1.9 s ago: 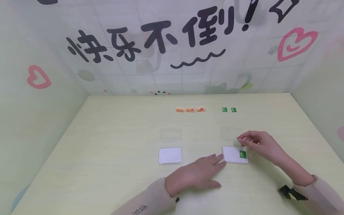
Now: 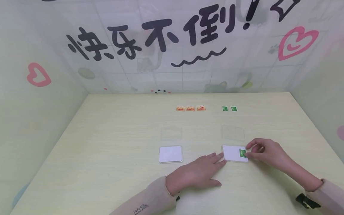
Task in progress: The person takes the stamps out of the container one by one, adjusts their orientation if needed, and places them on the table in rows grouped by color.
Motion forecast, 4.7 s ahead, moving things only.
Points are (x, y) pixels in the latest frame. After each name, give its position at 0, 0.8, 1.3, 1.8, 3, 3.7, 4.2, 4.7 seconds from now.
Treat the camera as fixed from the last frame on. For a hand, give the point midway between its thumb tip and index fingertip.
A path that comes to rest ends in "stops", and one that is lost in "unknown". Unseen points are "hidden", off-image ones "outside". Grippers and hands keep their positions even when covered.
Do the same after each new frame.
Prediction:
green stamp: (243, 153) (244, 154) (243, 153) (242, 154) (243, 153) (243, 149) (242, 145) (241, 141)
right hand: (241, 152) (243, 153) (242, 153) (241, 153) (240, 150) (239, 146) (238, 142) (238, 138)

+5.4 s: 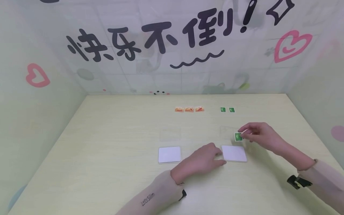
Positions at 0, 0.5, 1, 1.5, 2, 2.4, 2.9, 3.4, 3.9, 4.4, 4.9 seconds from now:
green stamp: (239, 137) (238, 136) (236, 133) (234, 127) (233, 124) (232, 122) (231, 118) (229, 116) (226, 114) (224, 112) (222, 110)
left hand: (218, 160) (217, 153) stops
right hand: (235, 134) (234, 133) (233, 129) (230, 125) (230, 121) (230, 119) (228, 116) (226, 113) (223, 111) (221, 110) (219, 108)

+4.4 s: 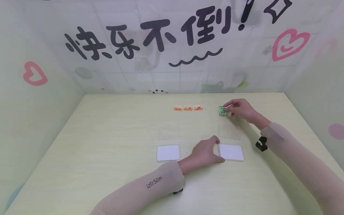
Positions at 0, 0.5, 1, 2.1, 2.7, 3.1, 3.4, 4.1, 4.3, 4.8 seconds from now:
green stamp: (223, 110) (221, 109) (220, 108) (217, 106) (216, 107) stops
right hand: (220, 108) (217, 106) (216, 105) (213, 103) (212, 105) (211, 105) (211, 105) (212, 104) (213, 103) (215, 105)

